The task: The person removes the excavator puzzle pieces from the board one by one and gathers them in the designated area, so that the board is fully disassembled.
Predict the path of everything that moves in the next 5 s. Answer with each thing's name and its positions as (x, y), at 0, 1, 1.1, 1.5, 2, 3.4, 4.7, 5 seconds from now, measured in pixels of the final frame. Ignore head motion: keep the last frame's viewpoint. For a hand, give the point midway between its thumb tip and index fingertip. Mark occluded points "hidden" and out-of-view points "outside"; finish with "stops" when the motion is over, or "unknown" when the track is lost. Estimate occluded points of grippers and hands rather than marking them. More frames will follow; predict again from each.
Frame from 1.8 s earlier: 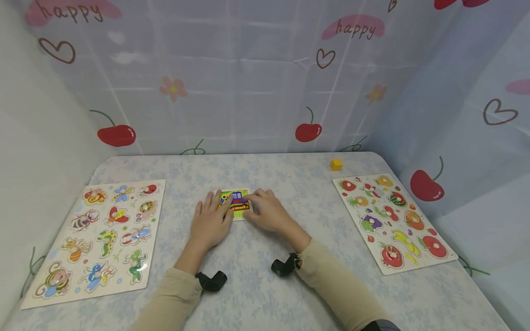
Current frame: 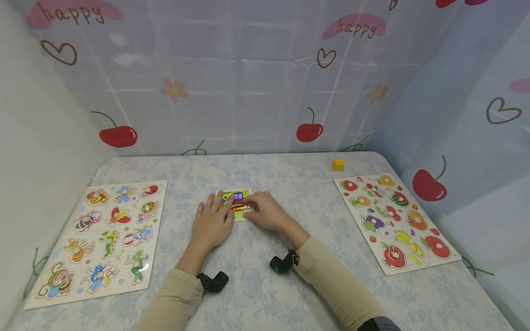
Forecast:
puzzle piece with red track end: (246, 211) (247, 209) (249, 209) (263, 208) (286, 205) (321, 211) stops
right hand: (245, 209) (247, 207) (249, 206) (264, 206) (288, 202) (322, 209) (275, 203) (253, 205)

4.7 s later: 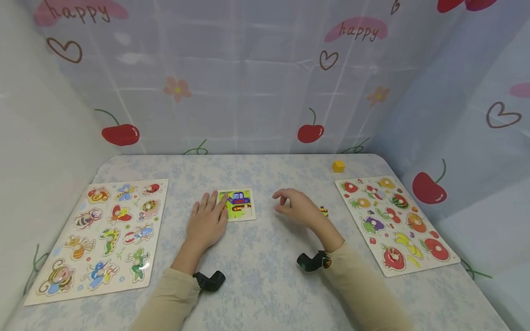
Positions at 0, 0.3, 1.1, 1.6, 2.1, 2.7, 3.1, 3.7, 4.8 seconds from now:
green puzzle piece with track section: (237, 213) (237, 213) (237, 213) (237, 213) (237, 212) (237, 211) (236, 211) (239, 209) (287, 207)
right hand: (276, 204) (254, 205) (239, 210) (238, 211) (238, 211) (237, 211) (239, 210) (243, 207) (290, 206)

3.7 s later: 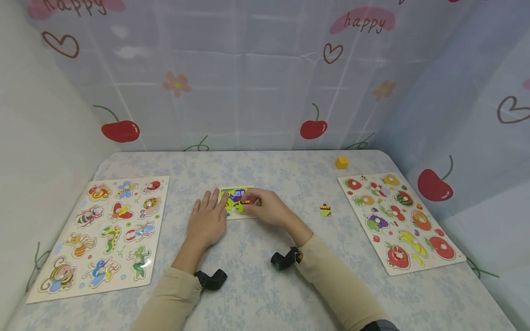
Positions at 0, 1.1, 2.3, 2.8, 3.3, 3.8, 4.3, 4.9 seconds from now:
green puzzle piece with track section: (241, 207) (289, 205) (293, 207) (294, 207) hidden hidden hidden (296, 208)
right hand: (245, 205) (292, 204) (296, 206) (297, 206) (286, 200) (269, 201) (260, 202) (240, 205)

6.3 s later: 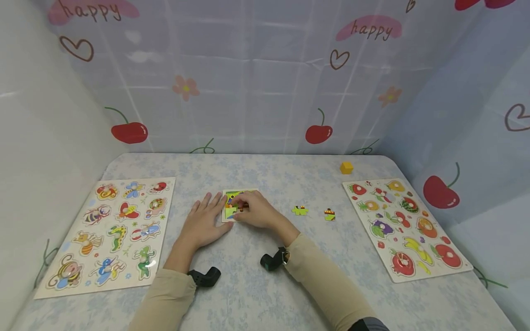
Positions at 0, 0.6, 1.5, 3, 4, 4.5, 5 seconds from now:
green corner puzzle piece: (230, 213) (230, 212) (278, 205) (281, 208) hidden hidden hidden
right hand: (234, 211) (233, 209) (281, 202) (282, 204) (273, 201) (261, 196) (253, 198)

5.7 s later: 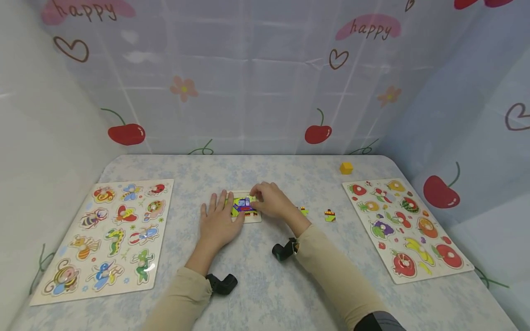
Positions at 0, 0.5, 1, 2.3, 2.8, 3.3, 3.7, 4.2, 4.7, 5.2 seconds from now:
green puzzle piece with blue cab edge: (253, 200) (256, 193) (288, 183) (320, 180) stops
right hand: (252, 201) (257, 193) (290, 182) (323, 181) (314, 178) (273, 185) (250, 196) (243, 202) (244, 202) (248, 198)

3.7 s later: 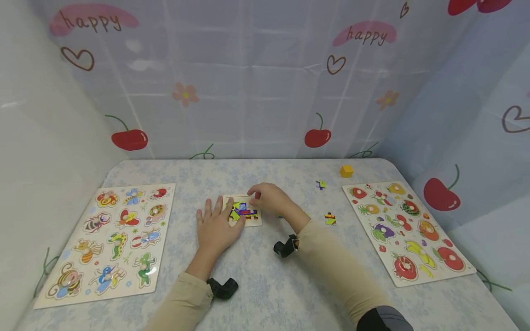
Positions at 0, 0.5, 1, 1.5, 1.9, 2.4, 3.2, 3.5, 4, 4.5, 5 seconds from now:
puzzle piece with cab window: (242, 206) (242, 206) (242, 205) (244, 201) (273, 185) (295, 181) (298, 183) stops
right hand: (251, 199) (244, 205) (244, 205) (248, 201) (278, 186) (302, 181) (303, 181) (291, 179) (262, 190) (238, 203) (236, 206)

